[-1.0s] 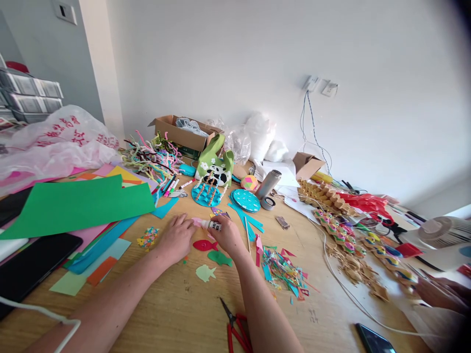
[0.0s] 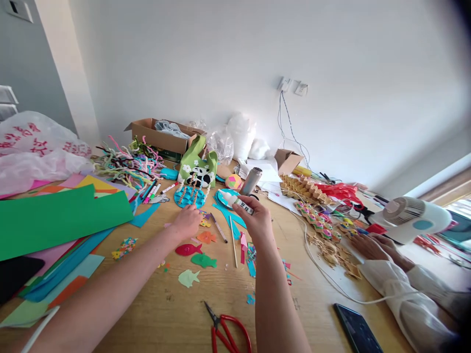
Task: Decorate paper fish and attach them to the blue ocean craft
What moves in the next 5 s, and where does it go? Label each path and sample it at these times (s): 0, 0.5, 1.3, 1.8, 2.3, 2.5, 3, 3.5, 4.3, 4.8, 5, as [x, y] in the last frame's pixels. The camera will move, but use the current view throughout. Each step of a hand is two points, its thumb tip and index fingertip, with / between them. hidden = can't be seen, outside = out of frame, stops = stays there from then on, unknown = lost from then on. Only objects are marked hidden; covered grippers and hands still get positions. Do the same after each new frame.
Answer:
white glue bottle: [241, 204] [241, 203] [242, 204] [243, 254] [249, 276] [249, 277] [216, 230] [207, 232] stops
left hand: [197, 223]/[200, 224] [200, 222]/[201, 226] [190, 219]/[192, 223] [180, 236]/[186, 237] [180, 237]/[186, 231] [181, 239]/[186, 233] [183, 245]/[190, 234] stops
right hand: [232, 203]/[235, 199] [234, 203]/[236, 199] [234, 203]/[236, 198] [237, 256]/[237, 249] [245, 280]/[243, 271] [244, 280]/[243, 273] [211, 233]/[212, 227] [204, 235]/[204, 228] stops

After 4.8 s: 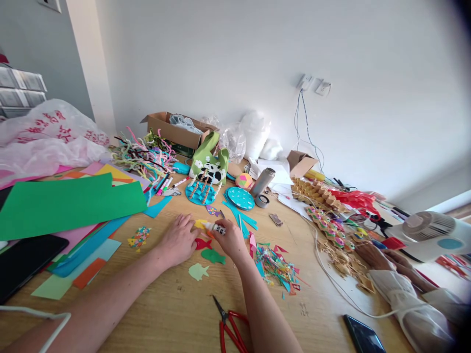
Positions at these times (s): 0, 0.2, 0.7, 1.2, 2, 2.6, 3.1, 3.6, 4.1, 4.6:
white glue bottle: [216, 228] [216, 228] [215, 229] [231, 219] [269, 209] [273, 208] [259, 214] [257, 280] [256, 283] [216, 306]
purple paper fish: [213, 211] [213, 211] [213, 211] [213, 211] hidden hidden [185, 297] [178, 305] stops
left hand: [195, 240]/[201, 232] [195, 240]/[201, 232] [196, 240]/[200, 232] [195, 237]/[197, 234] [221, 213]/[218, 211] [216, 206]/[215, 208] [187, 281]/[181, 284] [163, 298]/[175, 300] [152, 320]/[175, 319] [152, 334]/[179, 322]
right hand: [212, 231]/[213, 225] [213, 232]/[213, 226] [213, 232]/[213, 225] [225, 221]/[226, 216] [263, 208]/[263, 203] [265, 207]/[265, 202] [254, 215]/[253, 208] [251, 279]/[251, 272] [250, 281]/[251, 275] [212, 314]/[210, 300]

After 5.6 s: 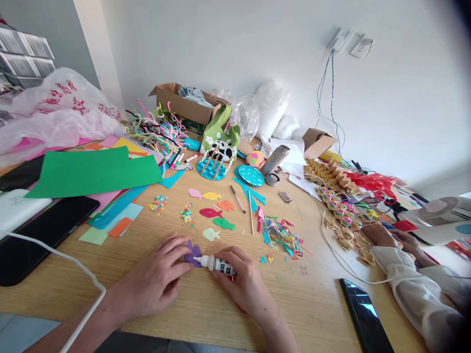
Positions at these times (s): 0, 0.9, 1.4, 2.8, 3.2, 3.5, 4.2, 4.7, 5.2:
white glue bottle: [218, 265] [264, 248] [264, 252] [217, 265] [219, 264] [217, 264] [216, 268] [242, 253] [239, 242]
left hand: [177, 276]/[195, 270] [176, 274]/[196, 269] [177, 274]/[195, 270] [176, 276]/[195, 270] [176, 277]/[195, 271] [176, 276]/[195, 270] [176, 276]/[194, 270] [174, 276]/[195, 270] [198, 261]/[214, 247]
right hand: [217, 270]/[212, 260] [259, 248]/[260, 242] [257, 250]/[257, 244] [217, 273]/[212, 263] [217, 271]/[212, 261] [216, 271]/[211, 262] [215, 274]/[210, 263] [235, 256]/[235, 247] [236, 244]/[235, 236]

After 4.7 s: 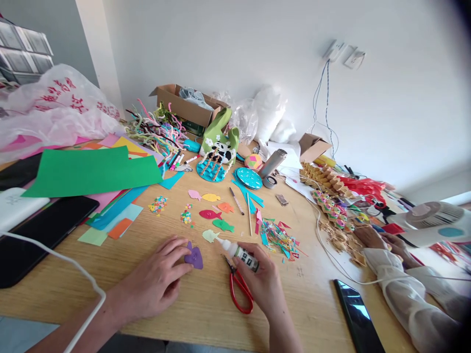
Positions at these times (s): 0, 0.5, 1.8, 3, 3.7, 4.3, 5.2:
white glue bottle: [242, 255] [239, 243] [266, 235] [248, 229] [255, 229] [256, 221] [255, 216]
left hand: [174, 278]/[195, 271] [198, 263]/[214, 248] [202, 255]/[213, 242] [204, 244]/[214, 238] [205, 246]/[216, 243] stops
right hand: [235, 257]/[235, 249] [235, 246]/[234, 238] [260, 237]/[260, 229] [255, 222]/[244, 222] [267, 227]/[250, 224] [254, 226]/[255, 216] [252, 221]/[253, 217]

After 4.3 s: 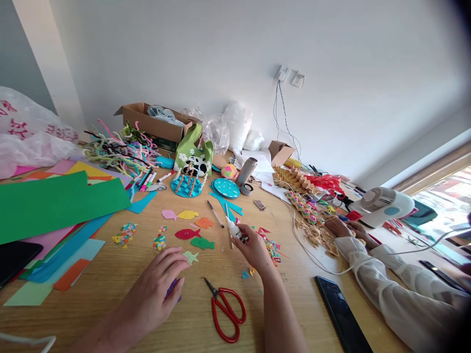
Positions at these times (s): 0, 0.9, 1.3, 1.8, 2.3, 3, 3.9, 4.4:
white glue bottle: [235, 232] [233, 228] [229, 227] [235, 228] [231, 241] [231, 246] stops
left hand: [178, 276]/[192, 269] [180, 277]/[193, 271] [180, 276]/[192, 271] [180, 277]/[193, 273] [181, 278]/[193, 274] [180, 276]/[192, 272] [137, 232]/[144, 216] [123, 226]/[126, 212]
right hand: [234, 239]/[234, 227] [230, 234]/[232, 229] [225, 230]/[228, 227] [233, 232]/[235, 229] [229, 245]/[229, 241] [229, 240]/[232, 236] [221, 221]/[219, 222] [194, 224]/[194, 223]

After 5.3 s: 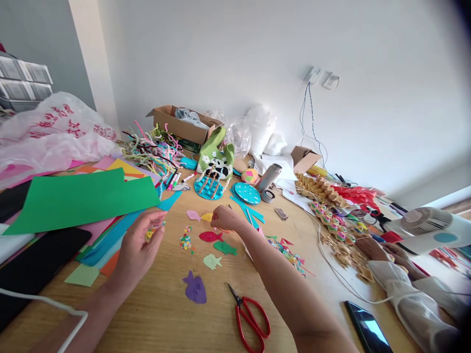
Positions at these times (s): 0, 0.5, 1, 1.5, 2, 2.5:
left hand: [165, 226]/[165, 215] [166, 228]/[167, 217] [169, 229]/[170, 219] [167, 227]/[170, 219] [163, 225]/[165, 215] [135, 211]/[132, 201]
right hand: [214, 226]/[213, 224] [245, 216]/[245, 220] [237, 216]/[237, 215] [233, 197]/[235, 197] [229, 194]/[232, 197] [204, 213]/[203, 214]

